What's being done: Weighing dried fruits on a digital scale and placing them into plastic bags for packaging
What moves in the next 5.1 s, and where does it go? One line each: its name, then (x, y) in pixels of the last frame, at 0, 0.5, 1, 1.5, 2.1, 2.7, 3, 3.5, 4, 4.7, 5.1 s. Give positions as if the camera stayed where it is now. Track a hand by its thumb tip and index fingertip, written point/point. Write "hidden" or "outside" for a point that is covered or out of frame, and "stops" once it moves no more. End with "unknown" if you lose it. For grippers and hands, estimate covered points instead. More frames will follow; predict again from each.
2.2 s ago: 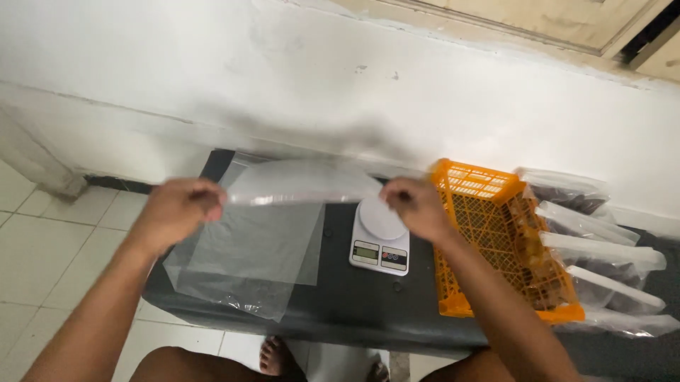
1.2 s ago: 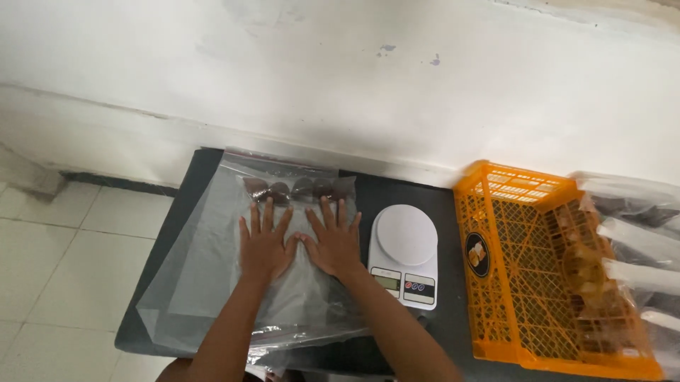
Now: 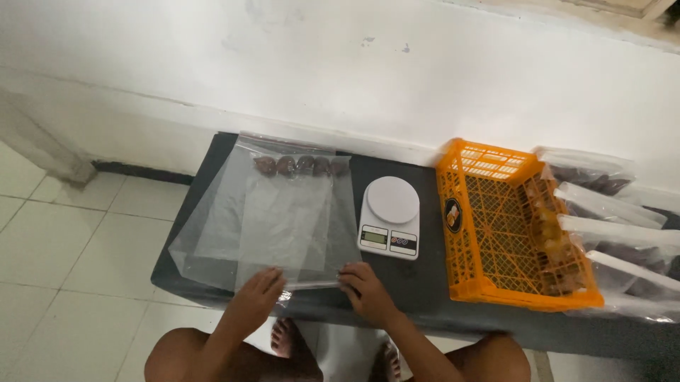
clear plastic bag of brown fruits: (299, 218) (301, 216) (300, 216) (302, 213) (303, 210) (300, 207) (302, 205) (302, 201) (302, 199) (303, 196) (302, 192)
left hand: (273, 294)/(284, 280) (260, 271)/(253, 274) (252, 288)/(258, 277) (254, 270)/(252, 266) (258, 267)/(259, 263) (268, 267)/(272, 257) (270, 253)/(268, 250) (272, 250)/(271, 245) (268, 246)/(271, 241) (260, 235)/(262, 230) (258, 225)/(259, 221)
right hand: (340, 287)/(337, 279) (346, 266)/(346, 267) (353, 281)/(347, 278) (355, 265)/(353, 263) (359, 260)/(357, 259) (349, 263)/(339, 258) (342, 252)/(338, 244) (342, 247)/(334, 239) (346, 245)/(339, 240) (348, 233)/(344, 233) (344, 234)/(341, 231)

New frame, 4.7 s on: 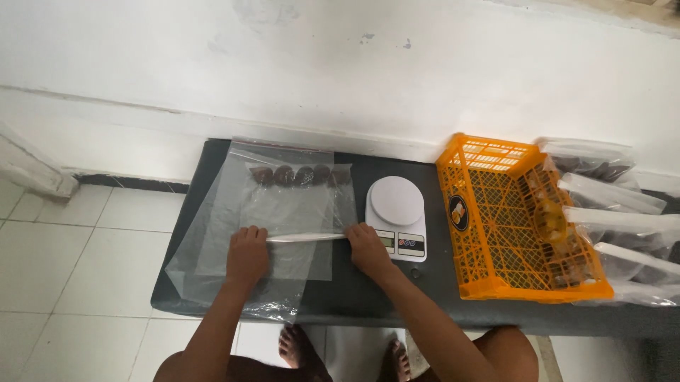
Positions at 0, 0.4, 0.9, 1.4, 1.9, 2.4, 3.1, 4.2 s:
clear plastic bag of brown fruits: (303, 202) (302, 197) (301, 194) (301, 191) (302, 187) (305, 184) (309, 178) (606, 280)
left hand: (260, 245)/(262, 239) (258, 235)/(259, 231) (250, 225)/(251, 222) (250, 215)/(247, 214) (247, 214)/(252, 210) (266, 213)/(267, 203) (267, 190)/(264, 184) (548, 246)/(561, 254)
right hand: (352, 238)/(347, 237) (348, 238)/(344, 235) (350, 226)/(347, 228) (350, 213)/(349, 213) (350, 207)/(349, 204) (350, 207)/(347, 204) (347, 186)/(348, 187) (650, 290)/(638, 268)

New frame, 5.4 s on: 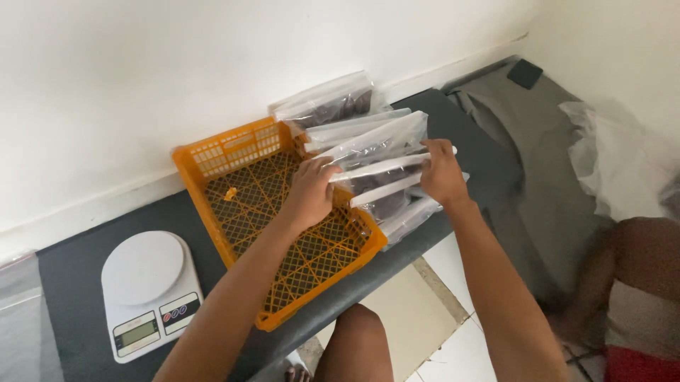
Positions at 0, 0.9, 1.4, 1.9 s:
left hand: (329, 187)/(340, 172) outside outside outside/(154, 368)
right hand: (428, 165)/(422, 145) (214, 302)/(214, 240) (215, 305)/(216, 249) (207, 299)/(216, 245)

